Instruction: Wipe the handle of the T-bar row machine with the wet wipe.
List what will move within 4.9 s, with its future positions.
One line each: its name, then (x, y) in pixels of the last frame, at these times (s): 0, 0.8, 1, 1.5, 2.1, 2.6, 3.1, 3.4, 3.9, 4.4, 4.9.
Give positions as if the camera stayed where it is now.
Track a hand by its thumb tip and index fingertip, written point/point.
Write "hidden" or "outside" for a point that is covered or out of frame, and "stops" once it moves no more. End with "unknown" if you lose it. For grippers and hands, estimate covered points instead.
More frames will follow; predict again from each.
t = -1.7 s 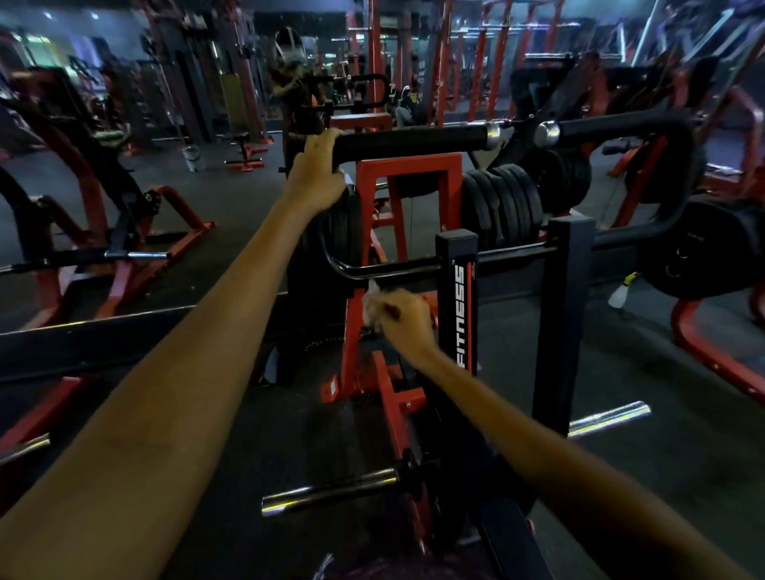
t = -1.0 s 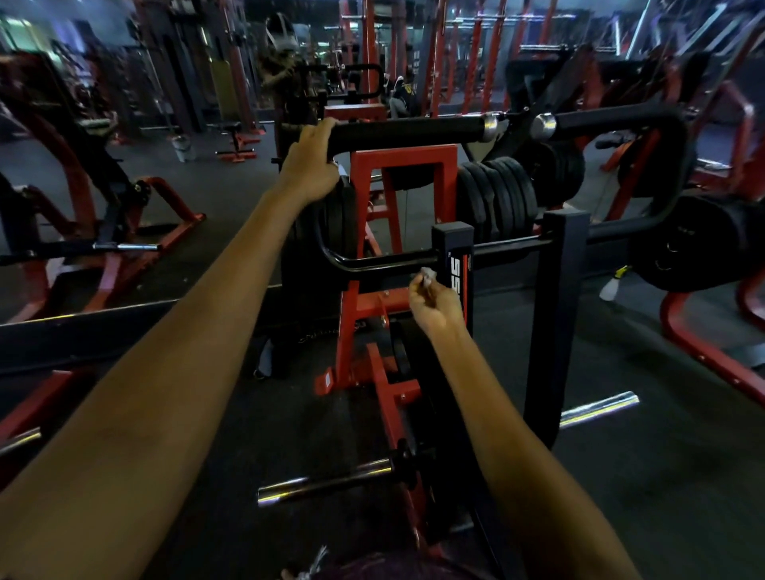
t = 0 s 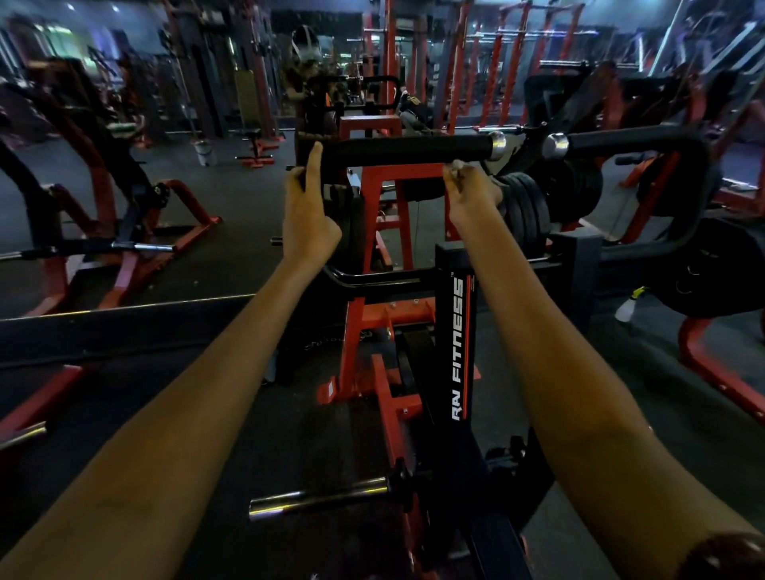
white wet wipe: (458, 169) (335, 177) (334, 190) (449, 127) (460, 141) (369, 136) (437, 135) (456, 131) (408, 141) (427, 244) outside
left hand: (326, 216)/(318, 143) (329, 242)/(309, 218) (329, 240)/(305, 218) (326, 235)/(303, 213) (331, 220)/(302, 202) (325, 200)/(310, 174) (324, 201)/(314, 172) (328, 200)/(315, 169) (332, 208)/(313, 164) (326, 231)/(303, 170) outside/(416, 576)
right hand: (464, 180)/(462, 177) (338, 183)/(332, 179) (338, 182)/(331, 187) (436, 146)/(425, 153) (456, 151)/(440, 162) (369, 151)/(358, 154) (451, 146)/(441, 135) (470, 145)/(459, 141) (406, 147)/(405, 147) (426, 252)/(430, 256) outside

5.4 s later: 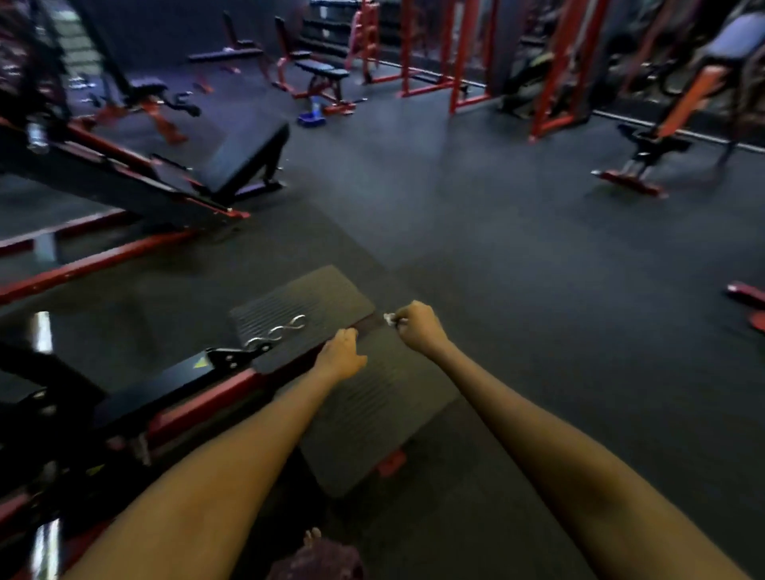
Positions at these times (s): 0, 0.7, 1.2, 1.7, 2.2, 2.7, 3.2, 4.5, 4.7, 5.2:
white wet wipe: (391, 319) (556, 278) (581, 244) (506, 206) (427, 166) (370, 144) (299, 142) (101, 177) (46, 177) outside
left hand: (366, 358)/(354, 335) (514, 301)/(503, 283) (550, 253)/(535, 241) (489, 215)/(475, 212) (419, 179)/(408, 181) (365, 161)/(354, 165) (298, 159)/(288, 165) (125, 201)/(120, 213) (82, 211)/(79, 220) outside
right hand: (397, 323)/(393, 327) (560, 275)/(561, 284) (579, 240)/(586, 248) (501, 201)/(507, 206) (429, 165)/(427, 167) (367, 146)/(374, 145) (298, 142)/(304, 144) (96, 174)/(100, 177) (44, 175)/(49, 177) outside

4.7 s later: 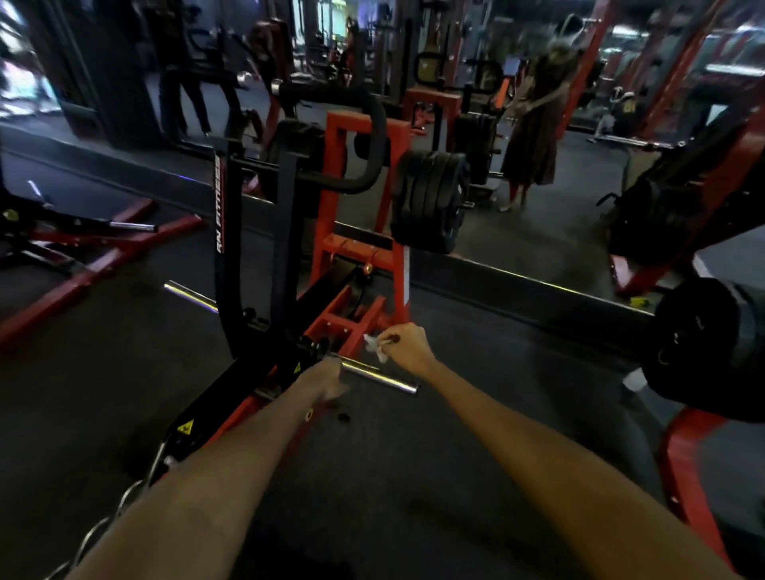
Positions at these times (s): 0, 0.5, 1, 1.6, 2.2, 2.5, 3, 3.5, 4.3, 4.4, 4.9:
white wet wipe: (375, 346) (326, 243) (308, 216) (311, 196) (310, 189) (325, 194) (329, 194) (346, 198) (383, 144) (386, 138) (360, 84)
left hand: (346, 383)/(338, 376) (309, 240)/(302, 230) (296, 149)/(295, 148) (311, 156)/(305, 163) (292, 175)/(281, 167) stops
right hand: (385, 347)/(379, 352) (335, 249)/(330, 249) (314, 217)/(311, 213) (314, 200)/(309, 194) (313, 193)/(308, 185) (325, 196)/(322, 189) (327, 195)/(322, 188) (349, 200)/(350, 190) (384, 152)/(379, 146) (387, 142)/(385, 136) (361, 93)/(358, 98)

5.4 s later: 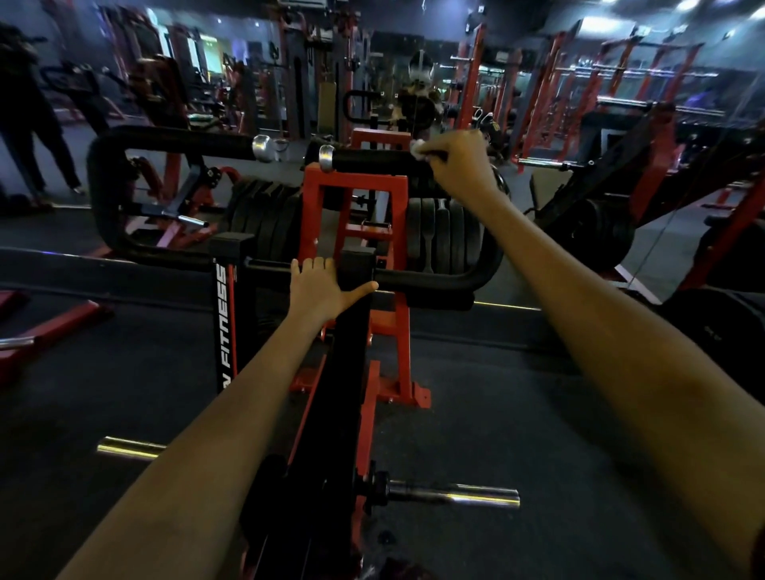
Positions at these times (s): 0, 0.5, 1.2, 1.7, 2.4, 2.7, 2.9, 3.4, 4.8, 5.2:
white wet wipe: (418, 148) (350, 185) (459, 157) (386, 150) (380, 152) (377, 153) hidden hidden (387, 154) (345, 132)
left hand: (373, 286)/(327, 267) (372, 287)/(327, 260) (373, 280)/(327, 271) (365, 286)/(329, 273) (315, 263)/(299, 268) stops
right hand: (425, 152)/(418, 151) (349, 188)/(343, 185) (466, 158)/(460, 150) (397, 155)/(390, 163) (343, 155)/(345, 153) (364, 158)/(367, 156) (335, 155)/(340, 153) (346, 166)/(346, 164) (399, 158)/(396, 150) (348, 138)/(348, 128)

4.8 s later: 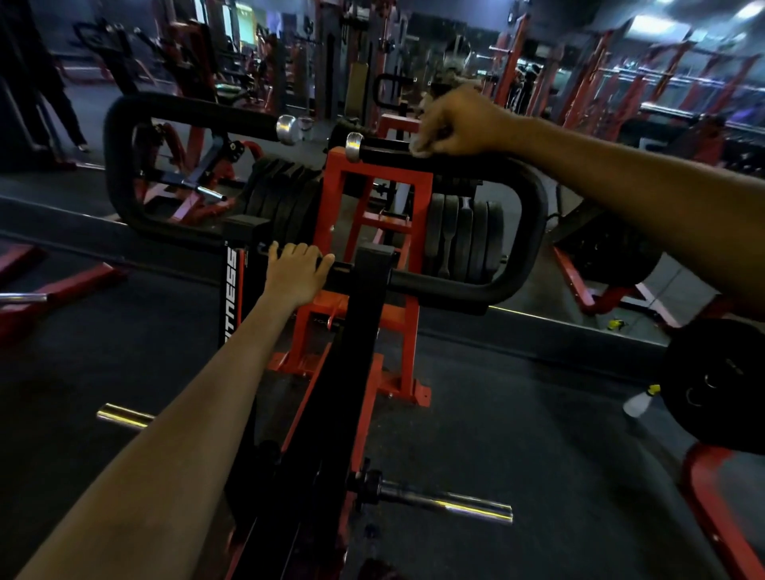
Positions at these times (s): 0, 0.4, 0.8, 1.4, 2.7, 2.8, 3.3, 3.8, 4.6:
white wet wipe: (420, 148) (377, 120) (441, 146) hidden (501, 165) (503, 165) (517, 193) (529, 218) (531, 228)
left hand: (326, 254)/(312, 258) (327, 257)/(313, 262) (328, 254)/(313, 261) (329, 253)/(314, 258) (330, 255)/(311, 259) (330, 255)/(311, 260) (376, 229)/(360, 234) (398, 246)/(377, 244) (401, 241)/(380, 245)
right hand: (432, 154)/(429, 145) (379, 127)/(380, 116) (450, 150)/(450, 141) (438, 170)/(432, 171) (511, 162)/(505, 167) (520, 171)/(513, 174) (518, 177)/(510, 177) (533, 213)/(531, 215) (529, 247)/(528, 247)

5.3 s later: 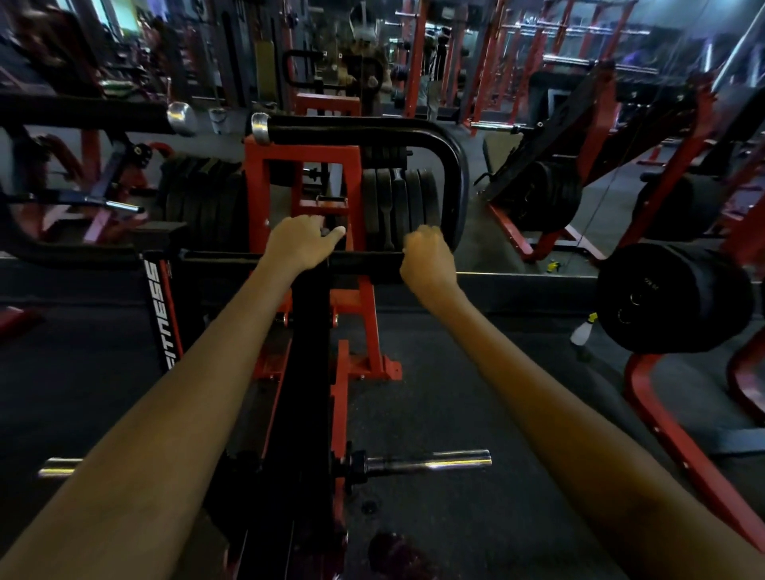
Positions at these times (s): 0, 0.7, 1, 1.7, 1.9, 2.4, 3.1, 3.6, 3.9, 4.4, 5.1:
white wet wipe: (407, 222) (364, 254) (336, 250) (372, 266) (332, 263) (368, 259) (440, 243) (438, 252) (419, 278) (341, 282) (466, 244)
left hand: (342, 223)/(321, 234) (275, 247)/(264, 263) (276, 246)/(263, 262) (277, 245)/(266, 257) (277, 245)/(265, 257) (279, 244)/(266, 254) (276, 245)/(264, 258) (351, 237)/(340, 234) (337, 233)/(321, 229) (330, 220)/(320, 234) (396, 249)/(373, 262)
right hand: (414, 249)/(409, 246) (370, 255)/(366, 253) (336, 257)/(336, 258) (385, 262)/(383, 267) (352, 279)/(350, 282) (384, 261)/(375, 262) (446, 249)/(438, 247) (448, 256)/(440, 250) (421, 278)/(421, 277) (344, 282)/(342, 273) (472, 230)/(470, 230)

